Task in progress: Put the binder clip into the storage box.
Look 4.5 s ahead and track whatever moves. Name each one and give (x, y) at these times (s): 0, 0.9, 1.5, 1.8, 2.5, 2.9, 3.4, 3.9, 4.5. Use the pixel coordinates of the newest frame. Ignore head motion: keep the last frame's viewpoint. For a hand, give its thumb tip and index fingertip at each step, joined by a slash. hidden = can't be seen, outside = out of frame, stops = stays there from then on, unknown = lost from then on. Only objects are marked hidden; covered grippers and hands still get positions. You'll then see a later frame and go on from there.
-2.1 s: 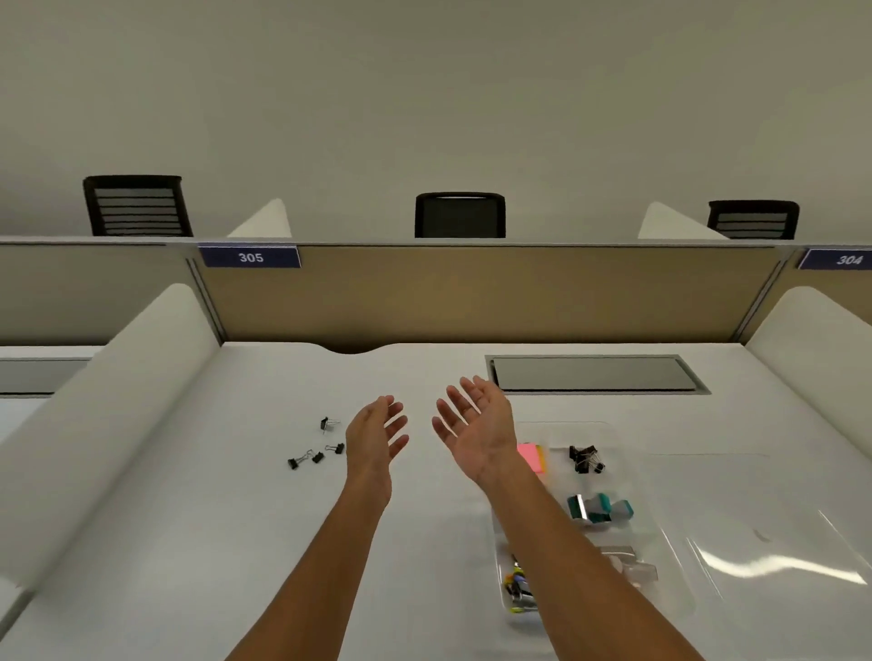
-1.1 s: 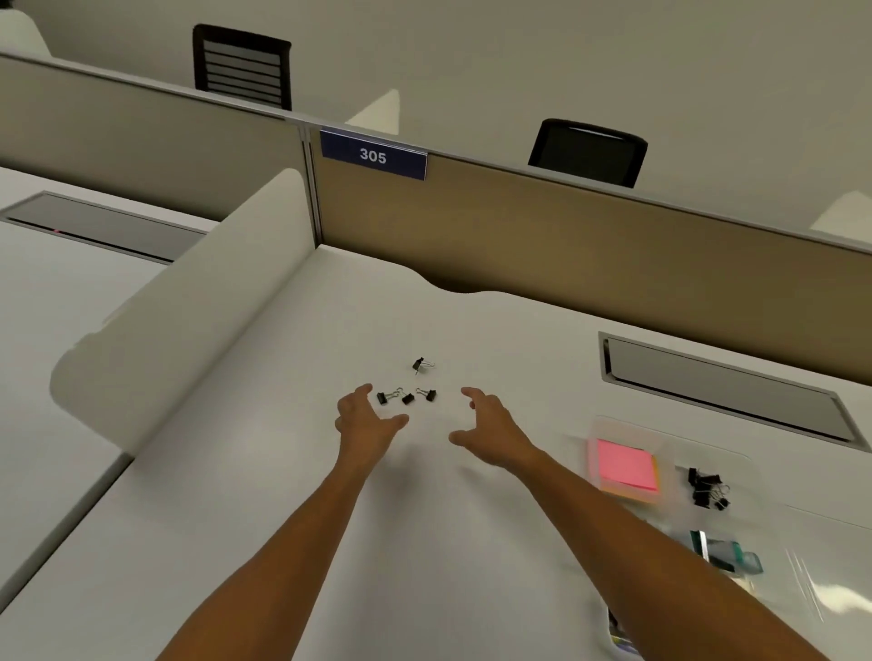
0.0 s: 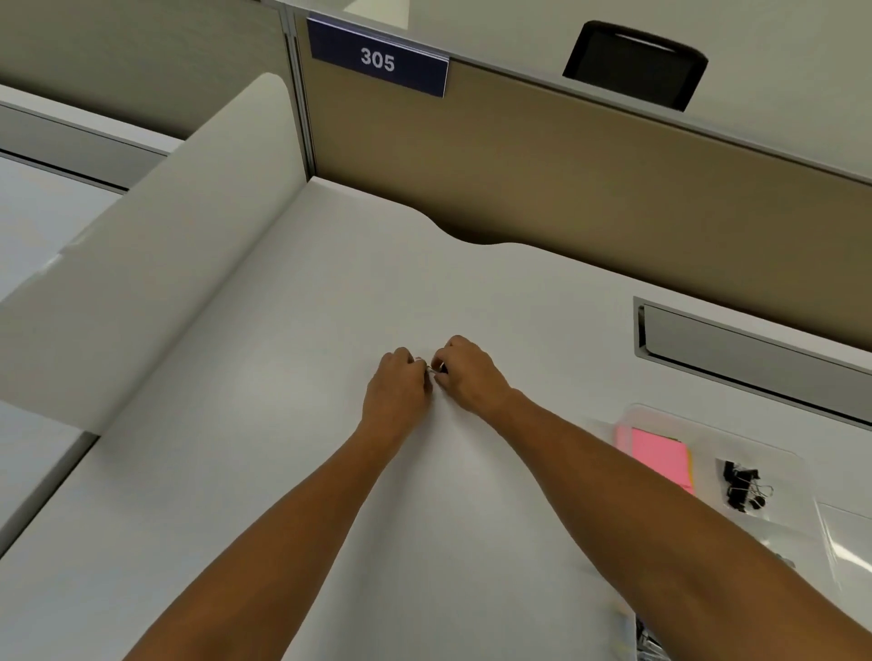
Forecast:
black binder clips: (425, 371) (449, 420) (471, 466) (508, 522) (677, 576) (754, 549) (764, 501) (776, 518) hidden
black binder clips: (440, 368) (478, 495) (534, 529) (587, 545) (734, 592) (812, 577) (827, 525) (804, 515) hidden
left hand: (420, 369)/(415, 380) (400, 437)/(413, 437) (477, 472)/(479, 461) (510, 532)/(516, 493) (699, 540)/(721, 558) (771, 495)/(781, 516) (796, 439)/(746, 460) (810, 427)/(742, 437) outside
right hand: (439, 372)/(438, 368) (476, 493)/(463, 482) (533, 493)/(537, 528) (564, 522)/(558, 524) (736, 585)/(730, 555) (852, 549)/(811, 538) outside/(814, 494) outside/(809, 478) outside

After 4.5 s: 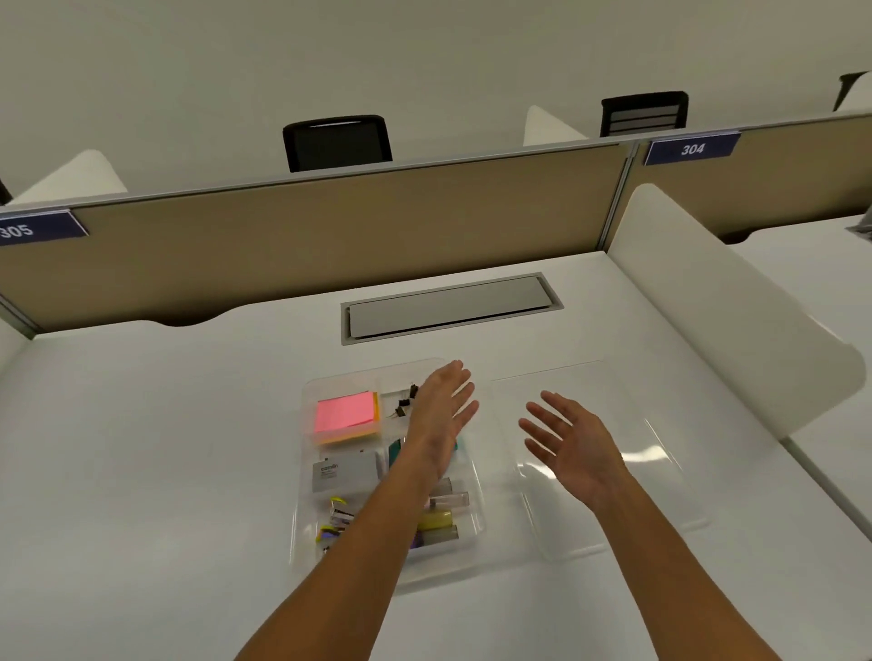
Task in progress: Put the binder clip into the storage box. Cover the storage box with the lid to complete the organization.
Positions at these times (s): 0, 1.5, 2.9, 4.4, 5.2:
clear plastic lid: (589, 452) (587, 466) (535, 340) (389, 349) (397, 438)
left hand: (460, 371)/(464, 368) (586, 552)/(560, 472) (548, 399)/(526, 336) (263, 403)/(223, 345) (322, 470)/(292, 436)
right hand: (554, 402)/(540, 399) (685, 481)/(712, 463) (523, 488)/(538, 431) (431, 397)/(484, 323) (453, 472)/(469, 423)

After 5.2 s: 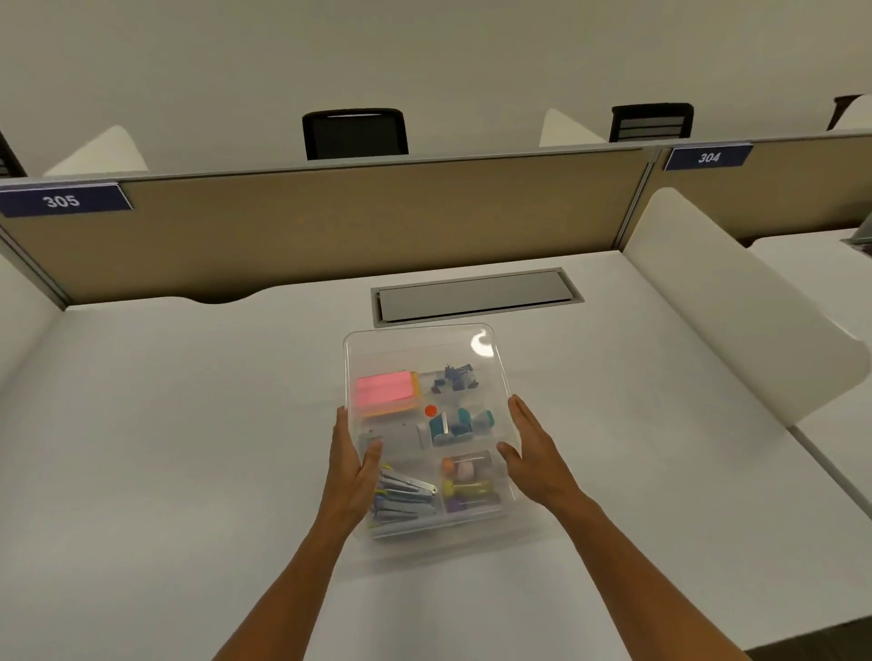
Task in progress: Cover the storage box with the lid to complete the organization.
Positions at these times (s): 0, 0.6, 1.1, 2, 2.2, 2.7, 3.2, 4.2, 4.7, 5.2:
clear plastic lid: (431, 416) (426, 422) (426, 430) (429, 428) (428, 440) (432, 452) (434, 458) (426, 450) stops
left hand: (379, 436)/(348, 405) (371, 433)/(344, 409) (366, 451)/(344, 428) (362, 434)/(365, 471) (360, 448)/(364, 490) (357, 383)/(348, 377) (354, 370)/(361, 379) (420, 480)/(381, 443) (421, 488)/(378, 448) (425, 533)/(382, 486)
right hand: (496, 444)/(509, 400) (489, 428)/(500, 398) (493, 438)/(504, 411) (489, 419)/(505, 395) (490, 427)/(505, 401) (467, 401)/(485, 374) (461, 373)/(479, 356) (449, 475)/(469, 427) (454, 481)/(473, 433) (462, 524)/(485, 467)

